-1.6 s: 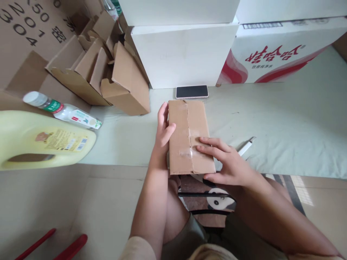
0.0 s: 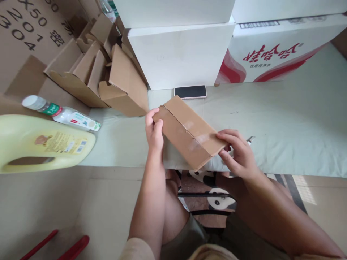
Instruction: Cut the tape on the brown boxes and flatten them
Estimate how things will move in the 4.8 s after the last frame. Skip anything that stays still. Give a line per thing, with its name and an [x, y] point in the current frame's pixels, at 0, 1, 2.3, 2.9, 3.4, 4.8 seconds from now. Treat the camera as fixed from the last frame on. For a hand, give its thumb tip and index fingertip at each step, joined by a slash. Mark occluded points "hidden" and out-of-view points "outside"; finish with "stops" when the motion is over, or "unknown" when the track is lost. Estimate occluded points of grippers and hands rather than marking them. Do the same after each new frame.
small taped brown cardboard box: [189, 133] [190, 133] [200, 133] stops
white utility knife: [248, 143] [248, 143] [303, 144] [251, 164] [261, 167] [257, 166]
left hand: [160, 119]/[158, 109] [162, 118]/[159, 110] [172, 119]/[166, 112] stops
right hand: [218, 152]/[213, 137] [234, 141]/[236, 140] [277, 124]/[276, 126] [220, 156]/[226, 154] [229, 148]/[231, 152] [225, 150]/[227, 152]

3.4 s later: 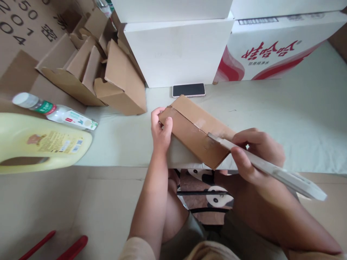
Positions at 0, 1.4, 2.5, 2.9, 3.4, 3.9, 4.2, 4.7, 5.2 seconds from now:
white utility knife: [260, 165] [256, 163] [256, 162] [256, 162] [255, 163] stops

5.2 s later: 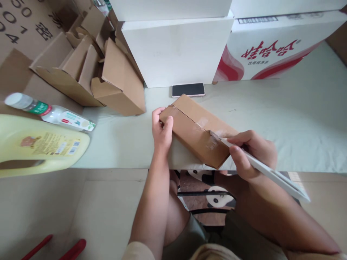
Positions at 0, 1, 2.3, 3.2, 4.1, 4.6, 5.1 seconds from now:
small taped brown cardboard box: [200, 130] [200, 130] [197, 133] [210, 125] [203, 128] [199, 137] [221, 138]
white utility knife: [256, 164] [253, 165] [302, 148] [240, 139] [240, 132] [229, 141] [243, 147]
left hand: [171, 115]/[165, 110] [171, 115]/[165, 110] [164, 116]/[159, 115] [189, 132]/[184, 109] [188, 126]/[187, 113] [180, 130]/[186, 119] [207, 135]/[209, 125]
right hand: [227, 146]/[229, 149] [227, 147]/[227, 149] [277, 137]/[275, 136] [220, 138]/[221, 127] [224, 129]/[226, 120] [214, 139]/[218, 126] unknown

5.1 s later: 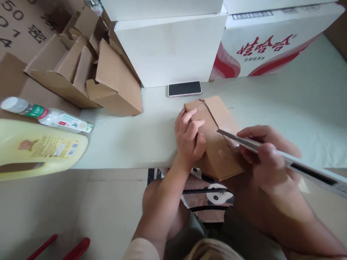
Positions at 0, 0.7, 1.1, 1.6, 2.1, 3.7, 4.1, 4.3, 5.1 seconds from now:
white utility knife: [238, 146] [273, 163] [258, 159] [258, 162] [283, 176] [289, 186] [288, 189] [284, 191] [285, 192]
left hand: [202, 134]/[204, 124] [202, 132]/[203, 124] [202, 132]/[202, 123] [201, 133]/[200, 124] [199, 131]/[200, 123] [197, 130]/[198, 122] stops

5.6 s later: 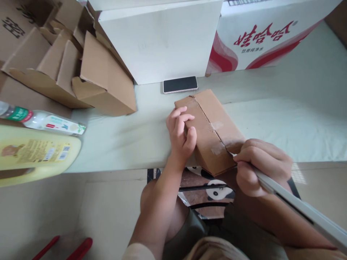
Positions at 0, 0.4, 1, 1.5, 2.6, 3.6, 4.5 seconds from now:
white utility knife: [285, 195] [283, 195] [281, 195] [280, 195] [278, 194] [274, 192] [272, 192]

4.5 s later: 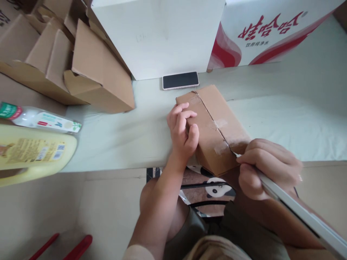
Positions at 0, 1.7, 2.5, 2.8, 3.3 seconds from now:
small taped brown cardboard box: [214, 130] [215, 130] [198, 125] [199, 124] [194, 111]
white utility knife: [287, 199] [335, 140] [224, 112] stops
right hand: [242, 158]/[244, 173] outside/[303, 137] [224, 125]/[217, 126] [232, 120]/[228, 112] [235, 129]/[240, 121]

